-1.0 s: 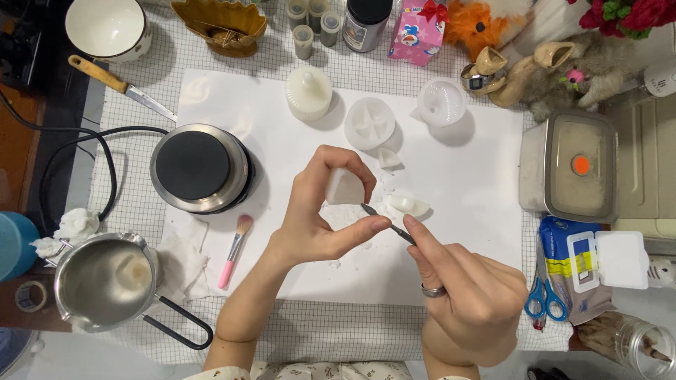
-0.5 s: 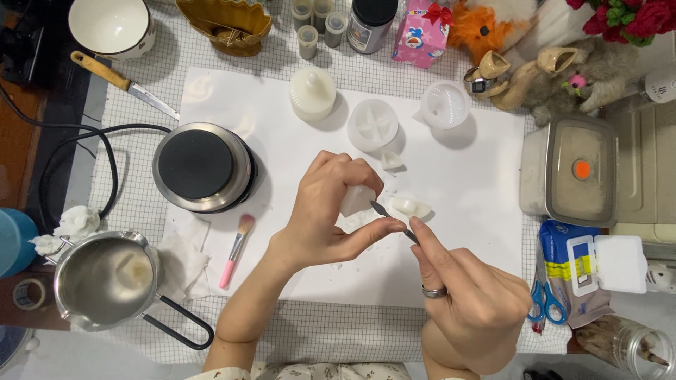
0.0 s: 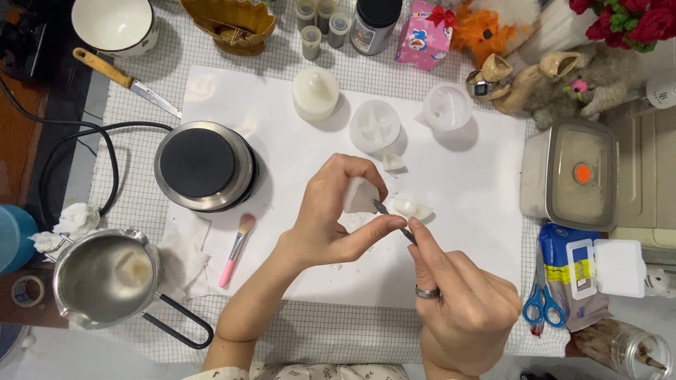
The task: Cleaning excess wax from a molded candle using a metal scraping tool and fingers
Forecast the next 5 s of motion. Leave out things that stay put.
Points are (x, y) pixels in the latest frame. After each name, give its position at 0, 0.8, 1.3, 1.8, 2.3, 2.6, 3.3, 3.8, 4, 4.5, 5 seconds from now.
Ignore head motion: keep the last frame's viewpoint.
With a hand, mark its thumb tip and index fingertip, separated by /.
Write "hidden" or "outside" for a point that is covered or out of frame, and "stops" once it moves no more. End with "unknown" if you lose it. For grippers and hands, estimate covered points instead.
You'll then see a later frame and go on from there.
white wax candle piece: (360, 196) (366, 197) (368, 199) (349, 184) (366, 196) (367, 197) (372, 203) (375, 202) (360, 184) (370, 198) (371, 202)
metal scraping tool: (401, 228) (402, 226) (401, 226) (393, 225) (397, 228) (396, 228) (398, 226) (399, 224) (389, 214) (396, 228) (395, 228)
left hand: (403, 219)/(376, 189) (403, 213)/(380, 191) (399, 210)/(382, 196) (397, 210)/(358, 169) (398, 216)/(376, 183) (395, 212)/(378, 183) (392, 208)/(382, 190) (393, 207)/(380, 187) (389, 198)/(368, 174) (396, 217)/(374, 183) (389, 212)/(377, 187)
right hand: (421, 243)/(419, 224) (415, 242)/(418, 224) (413, 241)/(415, 222) (409, 241)/(410, 221) (411, 248)/(414, 226) (409, 244)/(412, 224) (407, 243)/(412, 221) (416, 238)/(408, 222) (404, 232)/(401, 212) (409, 244)/(412, 222) (407, 245)/(406, 225)

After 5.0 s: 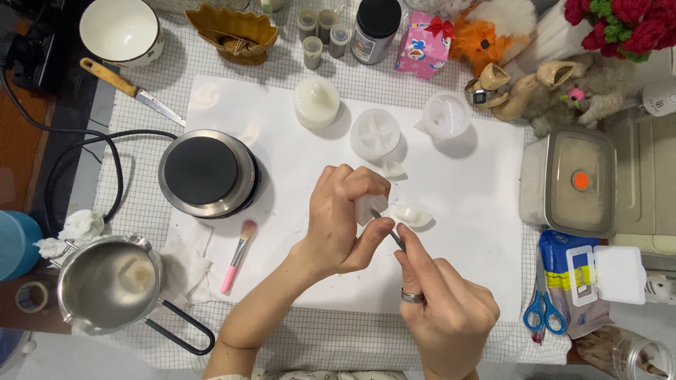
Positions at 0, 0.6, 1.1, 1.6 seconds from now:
white wax candle piece: (370, 209) (375, 211) (384, 212) (372, 195)
metal scraping tool: (393, 234) (396, 234) (406, 230) (401, 217)
left hand: (387, 219)/(376, 194) (396, 225)/(379, 195) (407, 221)/(391, 193) (403, 213)/(380, 188)
right hand: (405, 252)/(404, 231) (409, 250)/(406, 234) (421, 246)/(415, 231) (418, 233)/(410, 217)

